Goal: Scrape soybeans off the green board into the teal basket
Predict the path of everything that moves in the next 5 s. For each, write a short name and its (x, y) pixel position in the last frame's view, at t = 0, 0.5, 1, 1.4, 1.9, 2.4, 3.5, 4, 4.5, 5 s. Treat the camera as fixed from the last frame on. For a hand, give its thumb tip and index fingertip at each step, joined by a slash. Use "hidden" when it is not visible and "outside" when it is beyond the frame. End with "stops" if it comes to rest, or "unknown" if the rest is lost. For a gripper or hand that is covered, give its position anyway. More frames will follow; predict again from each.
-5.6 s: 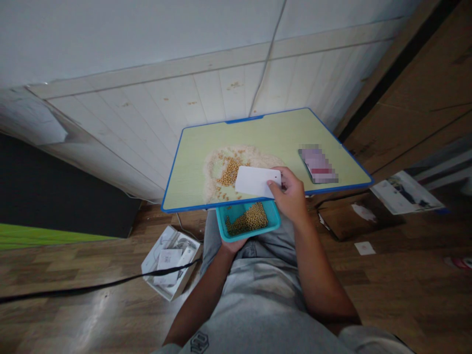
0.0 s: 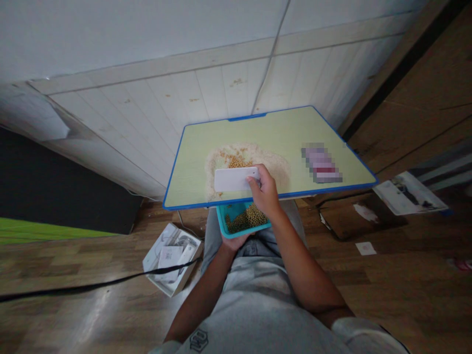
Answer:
white flat plastic scraper: (237, 179) (238, 180) (237, 180) (239, 181) (238, 179) (236, 179) (240, 184) (246, 183) (248, 181) (235, 180)
right hand: (246, 177)/(248, 174) (247, 177)/(248, 174) (247, 178)/(251, 176) (247, 178)/(251, 175) (246, 179)/(248, 176) (242, 178)/(244, 174) (246, 180)/(250, 178) (252, 180)/(257, 178) (256, 180)/(260, 177) (243, 184)/(244, 179)

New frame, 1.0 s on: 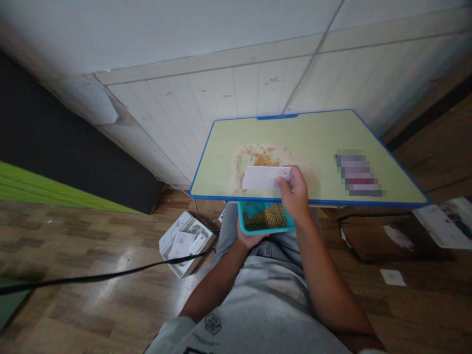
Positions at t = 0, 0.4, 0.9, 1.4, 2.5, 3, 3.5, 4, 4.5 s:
white flat plastic scraper: (266, 178) (268, 179) (267, 178) (265, 177) (269, 182) (275, 183) (278, 181) (264, 178) (280, 172)
pile of yellow soybeans: (264, 163) (261, 162) (263, 163) (264, 164) (263, 168) (262, 169) (260, 168) (259, 170) (258, 171)
right hand: (277, 178)/(281, 176) (277, 177)/(281, 175) (276, 178)/(278, 175) (272, 177)/(274, 173) (276, 179)/(280, 178) (283, 181)/(288, 179) (288, 181)/(292, 179) (272, 183)/(274, 178) (287, 176)/(292, 173)

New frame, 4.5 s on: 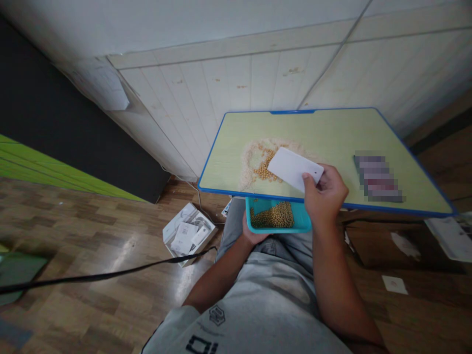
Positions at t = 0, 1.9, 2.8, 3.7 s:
white flat plastic scraper: (295, 169) (327, 186) (322, 187) (302, 180)
right hand: (302, 174)/(307, 171) (337, 184)/(346, 181) (333, 187)/(338, 181) (312, 184)/(313, 180)

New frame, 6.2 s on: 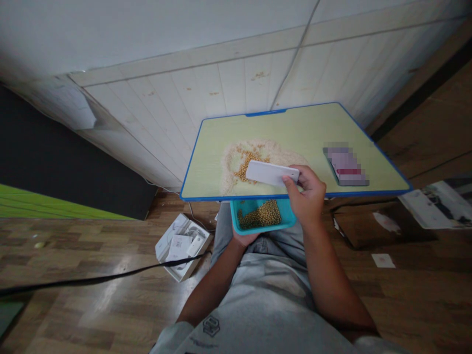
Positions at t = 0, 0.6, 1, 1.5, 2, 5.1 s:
white flat plastic scraper: (272, 174) (298, 164) (298, 162) (292, 164) (291, 168) (285, 175)
right hand: (282, 177)/(282, 174) (309, 173)/(312, 164) (308, 173)/(316, 157) (303, 172)/(310, 156) (303, 174)/(306, 159) (298, 175)/(299, 162)

